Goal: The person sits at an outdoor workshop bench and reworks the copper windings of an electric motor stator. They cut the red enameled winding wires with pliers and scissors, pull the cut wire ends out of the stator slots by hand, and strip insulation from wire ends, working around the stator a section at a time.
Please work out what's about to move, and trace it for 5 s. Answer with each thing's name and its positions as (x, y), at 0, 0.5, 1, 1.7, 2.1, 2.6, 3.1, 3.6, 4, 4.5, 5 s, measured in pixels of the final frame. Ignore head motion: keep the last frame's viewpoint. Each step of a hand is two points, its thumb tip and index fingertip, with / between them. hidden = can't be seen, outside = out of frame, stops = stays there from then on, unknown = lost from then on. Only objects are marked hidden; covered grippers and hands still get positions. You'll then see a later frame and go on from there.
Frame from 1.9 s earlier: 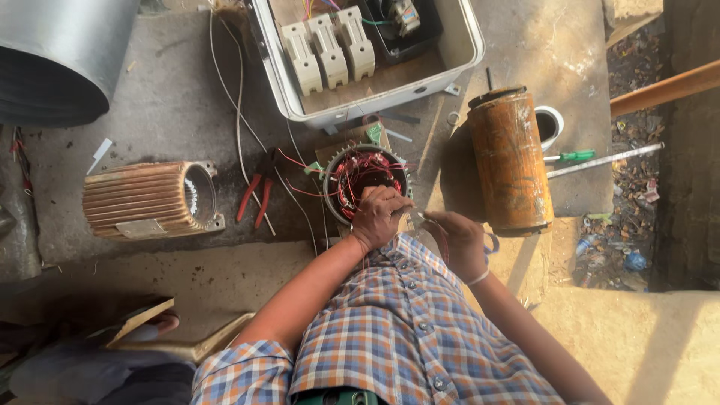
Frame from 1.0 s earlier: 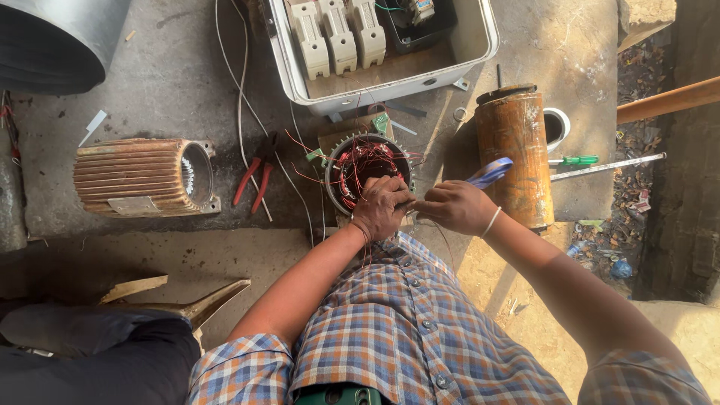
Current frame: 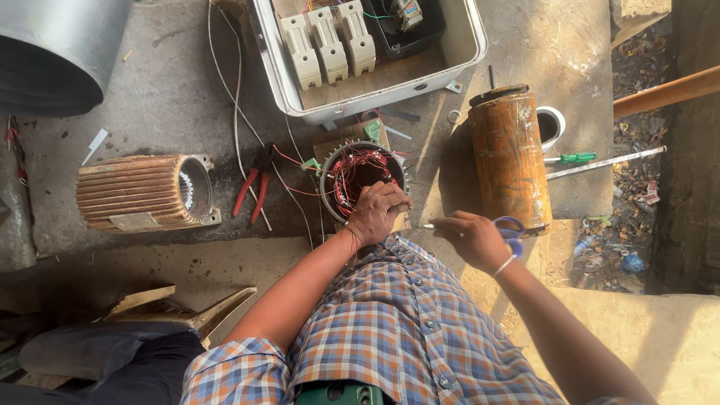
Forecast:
blue-handled scissors: (491, 231) (457, 216) (474, 203) (411, 243) (425, 257) (481, 229) (498, 213) (461, 234) (447, 221) (477, 200) (475, 187)
thin copper lead wires: (414, 216) (405, 209) (408, 204) (405, 214) (422, 229) (421, 230) (416, 228) (396, 218) (384, 212) (401, 211) (402, 207)
left hand: (404, 208)/(409, 207) (399, 205)/(403, 201) (403, 199)/(404, 199) (402, 212)/(399, 209) (406, 217)/(405, 215) (408, 225)/(410, 220) (408, 223)/(410, 220) (389, 210)/(393, 209) (380, 210)/(388, 202) (397, 208)/(399, 207) (398, 203)/(399, 201)
right hand: (437, 232)/(432, 222) (407, 220)/(401, 204) (421, 217)/(418, 205) (403, 213)/(418, 211) (414, 228)/(425, 229) (425, 237)/(434, 231) (437, 243)/(437, 238) (414, 232)/(414, 220) (391, 223)/(385, 207) (419, 226)/(410, 206) (421, 223)/(403, 219)

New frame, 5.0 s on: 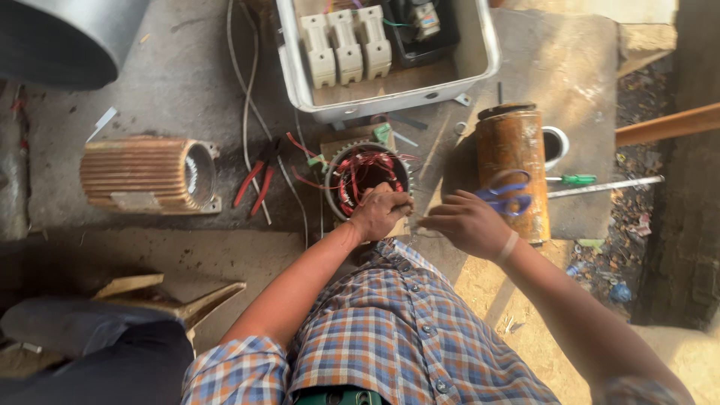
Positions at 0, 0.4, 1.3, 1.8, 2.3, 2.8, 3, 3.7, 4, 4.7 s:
blue-handled scissors: (489, 200) (454, 216) (437, 225) (433, 324) (391, 298) (300, 261) (268, 265) (251, 249) (232, 203) (217, 205)
red-handled pliers: (260, 174) (260, 174) (271, 179) (287, 176) (307, 173) stops
long white insulation sleeve: (246, 106) (246, 106) (246, 106) (246, 106) (267, 105) (253, 132) (253, 134) (255, 122) (263, 125) (216, 81)
thin copper lead wires: (414, 214) hidden hidden hidden hidden hidden hidden hidden hidden (364, 207)
left hand: (410, 210)/(411, 208) (398, 211)/(414, 197) (293, 211)/(266, 179) (316, 197)/(286, 168) (317, 195)/(304, 192) (289, 229)/(291, 219) (288, 237)/(287, 230) (291, 234)/(290, 226) (277, 240)/(282, 233) (347, 209)/(353, 201)
right hand: (434, 231)/(416, 226) (439, 183)/(445, 172) (454, 232)/(474, 223) (462, 321)/(458, 306) (448, 311)/(438, 303) (373, 261)/(374, 259) (347, 258)/(350, 260) (332, 253)/(336, 244) (312, 211)/(303, 192) (374, 212)/(371, 200)

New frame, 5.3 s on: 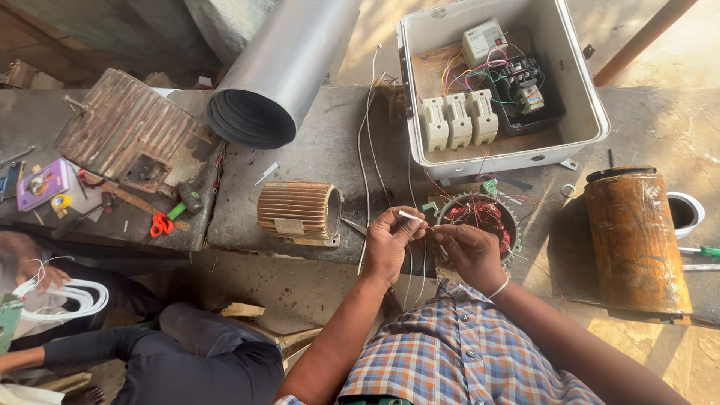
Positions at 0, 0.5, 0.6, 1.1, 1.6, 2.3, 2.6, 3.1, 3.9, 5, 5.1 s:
short white sleeve piece: (411, 217) (412, 225) (420, 232) (457, 251) (488, 278) (504, 290) (503, 295) hidden hidden hidden hidden
thin copper lead wires: (431, 227) (428, 230) (434, 237) (465, 260) (497, 288) (521, 302) (520, 311) (553, 320) (549, 313) (544, 306) (543, 306)
left hand: (416, 220)/(418, 215) (419, 228)/(420, 222) (427, 235)/(427, 229) (460, 254)/(464, 249) (486, 282)/(492, 277) (500, 296)/(510, 291) (494, 289)/(499, 293) (504, 299)/(522, 302) (519, 300)/(524, 299) (525, 297)/(525, 299) (525, 298)/(525, 300)
right hand: (439, 237)/(437, 228) (433, 238)/(431, 230) (433, 241)/(432, 233) (464, 273)/(462, 262) (491, 288)/(494, 278) (537, 320)/(538, 310) (542, 325)/(543, 316) (641, 328)/(604, 310) (539, 317)/(537, 314) (527, 299)/(522, 305) (529, 299)/(523, 304)

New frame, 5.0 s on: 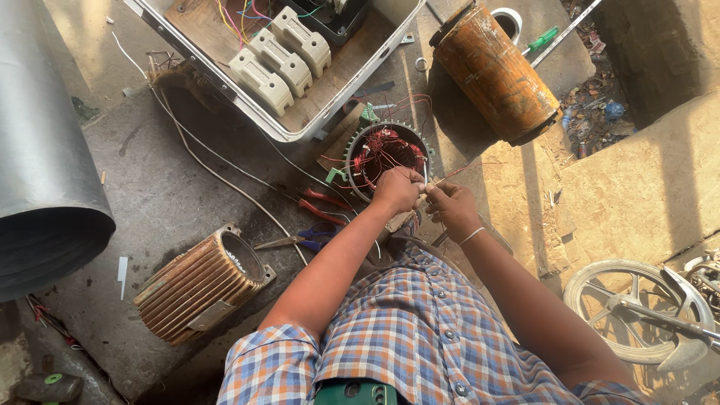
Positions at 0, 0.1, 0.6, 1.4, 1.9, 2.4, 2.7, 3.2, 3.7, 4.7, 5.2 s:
thin copper lead wires: (441, 181) (440, 181) (441, 185) (446, 185) (447, 186) (438, 185) (426, 187) (433, 205) (425, 187) (425, 188) (427, 203)
left hand: (424, 185)/(424, 187) (424, 186)/(425, 187) (426, 187)/(425, 188) (421, 186)/(422, 186) (423, 187)/(423, 185) (421, 186)/(420, 186) (419, 187)/(417, 186) (416, 187)/(414, 185) (417, 186)/(416, 186) (414, 186)/(414, 185) (409, 189)/(408, 188)

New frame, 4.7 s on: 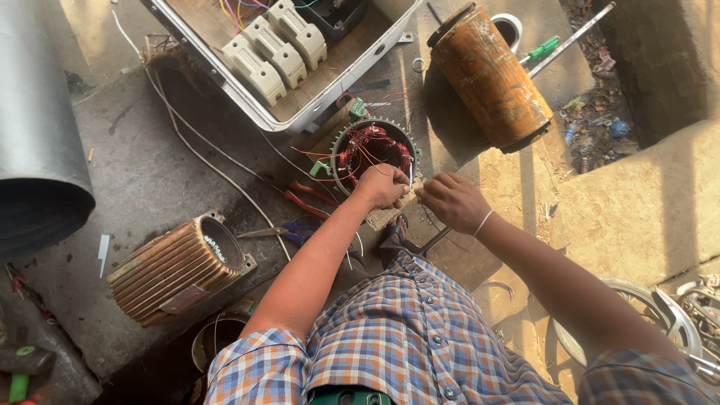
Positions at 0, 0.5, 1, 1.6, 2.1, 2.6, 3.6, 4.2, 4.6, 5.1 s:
red-handled pliers: (299, 195) (299, 195) (299, 195) (299, 195) (299, 195) (299, 195) (298, 195) (343, 230) (525, 210) (483, 221)
thin copper lead wires: (417, 191) (419, 206) (421, 196) (425, 194) (419, 191) (420, 189) (431, 192) (431, 192) (428, 192) (429, 204)
left hand: (408, 188)/(408, 188) (402, 191)/(402, 190) (399, 190)/(399, 188) (400, 189)/(399, 186) (406, 187)/(404, 187) (412, 184)/(411, 186) (303, 191)/(297, 186) (377, 227)/(357, 211) (399, 185)/(397, 176) (415, 201)/(422, 203)
right hand: (425, 203)/(416, 189) (415, 195)/(409, 203) (415, 212)/(430, 209) (416, 201)/(414, 204) (418, 201)/(423, 188) (422, 192)/(422, 185) (513, 255)/(521, 238) (393, 263)/(397, 189) (518, 232)/(508, 216) (500, 244)/(488, 222)

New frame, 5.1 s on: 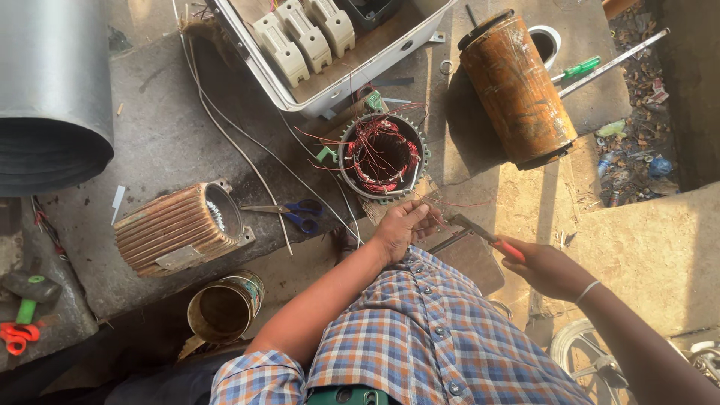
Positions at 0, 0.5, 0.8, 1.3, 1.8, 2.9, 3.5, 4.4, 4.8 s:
red-handled pliers: (486, 236) (444, 224) (440, 221) (445, 215) (446, 211) (471, 232) (453, 219) (478, 240) (453, 221)
thin copper lead wires: (439, 211) (435, 206) (433, 205) (429, 195) (435, 195) (433, 205) (428, 201) (431, 206) (429, 200)
left hand: (424, 206)/(431, 209) (426, 218)/(428, 216) (427, 220)/(428, 218) (412, 180)/(410, 186) (412, 183)/(413, 187) (418, 188)/(413, 197) stops
right hand: (504, 264)/(496, 239) (453, 249)/(454, 218) (451, 245)/(456, 219) (459, 234)/(468, 221) (463, 226)/(475, 218) (474, 255)/(488, 231) (464, 237)/(471, 214) (482, 261)/(497, 236) (462, 239)/(470, 215)

